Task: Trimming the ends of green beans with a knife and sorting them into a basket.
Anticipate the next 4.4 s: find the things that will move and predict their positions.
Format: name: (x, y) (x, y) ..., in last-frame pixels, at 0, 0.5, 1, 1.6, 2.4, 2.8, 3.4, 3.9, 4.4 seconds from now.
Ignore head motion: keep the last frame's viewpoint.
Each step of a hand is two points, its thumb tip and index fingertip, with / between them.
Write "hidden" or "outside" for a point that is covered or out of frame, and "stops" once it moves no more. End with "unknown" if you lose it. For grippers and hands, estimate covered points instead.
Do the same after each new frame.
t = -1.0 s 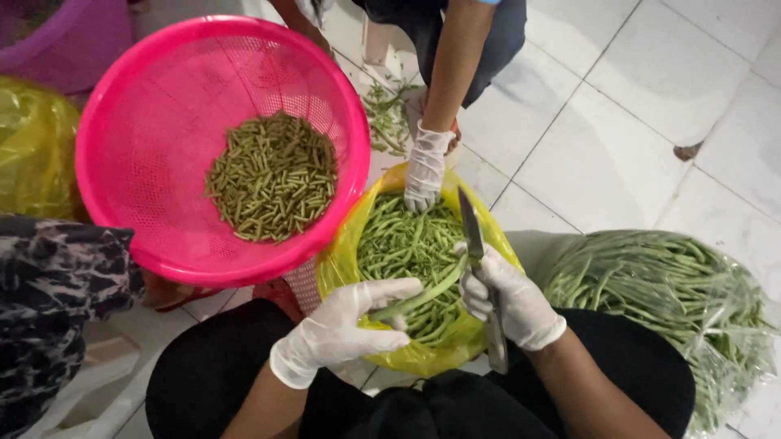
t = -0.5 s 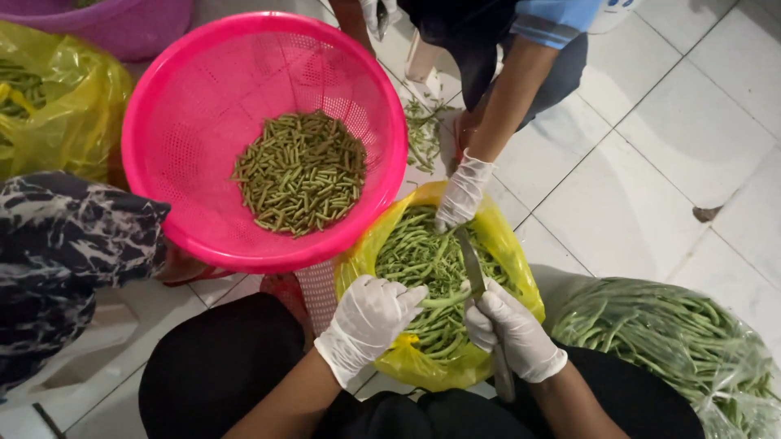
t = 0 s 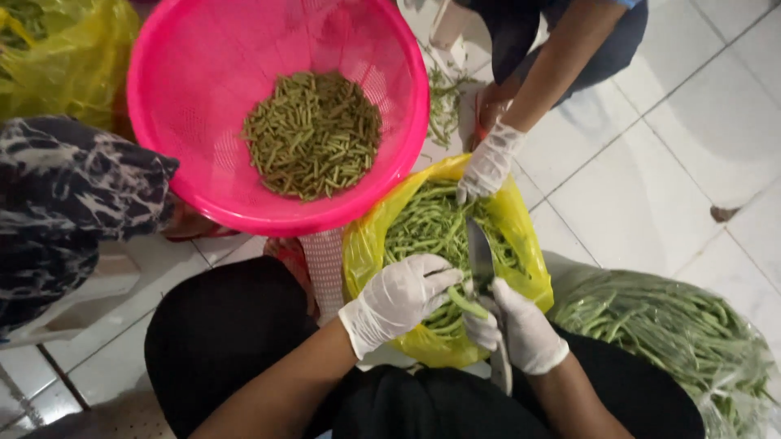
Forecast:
kitchen knife: (491, 304) (487, 292) (445, 275) (417, 236) (434, 250) (379, 211) (367, 233) (372, 202) (535, 288)
green bean: (460, 299) (368, 216) (393, 225) (351, 177) (369, 207) (351, 190) (323, 181) (262, 155) hidden
left hand: (448, 290)/(460, 275) (380, 226)/(384, 200) (393, 241)/(393, 223) (334, 201)/(331, 187) (367, 219)/(367, 205) (331, 213)/(327, 195) (317, 196)/(313, 184) (319, 187)/(277, 151) (396, 253)/(398, 256)
right hand: (497, 279)/(489, 319) (481, 253)/(480, 244) (427, 245)/(418, 211) (385, 194)/(380, 184) (427, 236)/(406, 205) (360, 185)/(354, 178) (332, 203)/(329, 182) (336, 162)/(331, 151) (536, 260)/(521, 266)

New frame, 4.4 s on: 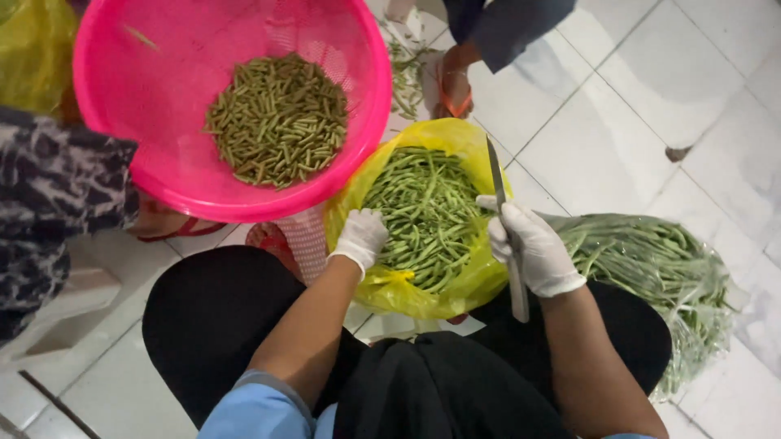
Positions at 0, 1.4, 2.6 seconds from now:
green bean: hidden (451, 205) (436, 212)
left hand: (377, 229)/(379, 232) (454, 208)/(468, 199) (416, 209)/(423, 190)
right hand: (505, 203)/(492, 211) (497, 192)/(485, 205) (511, 214)/(482, 223)

